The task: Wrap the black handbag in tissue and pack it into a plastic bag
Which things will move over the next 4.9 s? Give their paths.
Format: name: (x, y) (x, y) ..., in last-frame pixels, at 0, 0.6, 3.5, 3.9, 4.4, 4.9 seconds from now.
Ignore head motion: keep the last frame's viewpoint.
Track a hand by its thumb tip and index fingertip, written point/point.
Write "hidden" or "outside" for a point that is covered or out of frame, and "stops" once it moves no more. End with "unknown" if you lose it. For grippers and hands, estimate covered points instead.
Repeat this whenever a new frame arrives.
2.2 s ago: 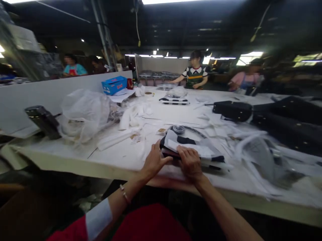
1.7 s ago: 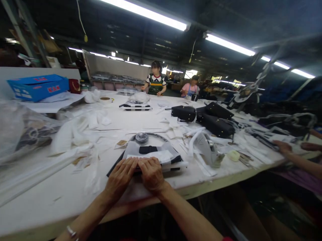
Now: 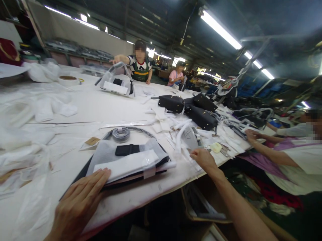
folded white tissue strip: (127, 165) (125, 168) (118, 167) (115, 170) (119, 170) (121, 167)
piece of clear tape: hidden (189, 157) hidden hidden (118, 140) (95, 177)
left hand: (103, 190)/(110, 173) (95, 189)/(108, 175) (93, 187)/(105, 173) (93, 191)/(105, 175) stops
right hand: (192, 155)/(192, 157) (192, 162)/(195, 165) unknown

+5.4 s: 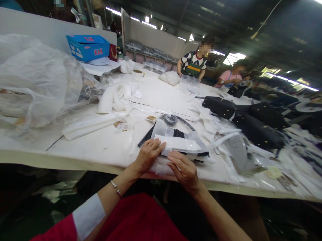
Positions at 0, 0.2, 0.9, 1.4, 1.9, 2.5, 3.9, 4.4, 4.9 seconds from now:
left hand: (159, 150)/(165, 144) (158, 149)/(165, 144) (160, 150)/(165, 144) (159, 151)/(167, 145) (164, 150)/(167, 148) (165, 149)/(168, 149) (168, 153)/(172, 148) (165, 154)/(171, 148) (165, 155)/(171, 148)
right hand: (169, 165)/(165, 158) (164, 177)/(159, 167) (169, 160)/(165, 162) (170, 163)/(166, 164) (168, 167)/(163, 169) (168, 169)/(162, 170) (168, 142)/(170, 144) (239, 146)/(235, 146) (256, 156)/(258, 161)

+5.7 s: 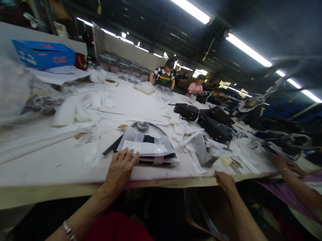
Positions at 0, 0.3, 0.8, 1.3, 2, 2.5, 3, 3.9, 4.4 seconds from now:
piece of clear tape: hidden (176, 150) (127, 148) (132, 146) (137, 141) (138, 142) (139, 139) hidden hidden
left hand: (129, 161)/(139, 153) (131, 161)/(139, 153) (132, 162)/(138, 152) (133, 161)/(139, 152) (131, 159)/(138, 150) (127, 135)/(125, 135) (128, 135)/(129, 128) (124, 139)/(124, 134) (122, 141)/(122, 139)

